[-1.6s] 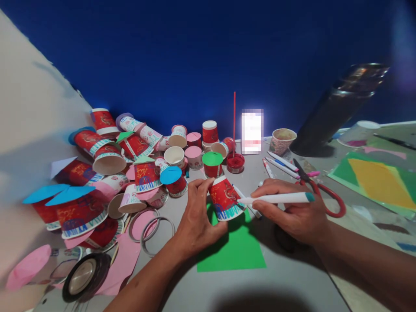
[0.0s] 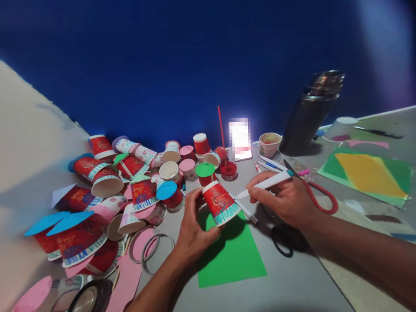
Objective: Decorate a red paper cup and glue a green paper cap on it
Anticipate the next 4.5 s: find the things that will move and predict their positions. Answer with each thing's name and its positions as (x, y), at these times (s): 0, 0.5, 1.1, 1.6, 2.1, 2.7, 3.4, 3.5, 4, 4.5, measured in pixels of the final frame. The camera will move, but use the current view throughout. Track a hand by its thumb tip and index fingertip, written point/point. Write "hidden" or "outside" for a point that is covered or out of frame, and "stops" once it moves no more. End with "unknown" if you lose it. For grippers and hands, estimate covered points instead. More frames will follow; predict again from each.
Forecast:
white marker with teal end: (263, 185) (262, 183) (248, 192) (247, 199) (264, 214) (262, 210) (261, 205) (264, 201) (261, 204) (266, 197)
left hand: (219, 223)/(205, 191) (222, 222)/(204, 190) (231, 236)/(212, 188) (226, 232)/(212, 189) (221, 225)/(210, 191) (226, 228)/(213, 193) (224, 230)/(214, 194) (224, 230)/(214, 194) (223, 227)/(212, 193) (221, 229)/(210, 192)
right hand: (246, 189)/(248, 196) (245, 186)/(247, 191) (241, 230)/(228, 177) (241, 224)/(228, 185) (245, 220)/(237, 220) (244, 218)/(234, 216) (243, 210)/(237, 214) (243, 208)/(238, 213) (245, 207)/(240, 213) (246, 200)/(243, 209)

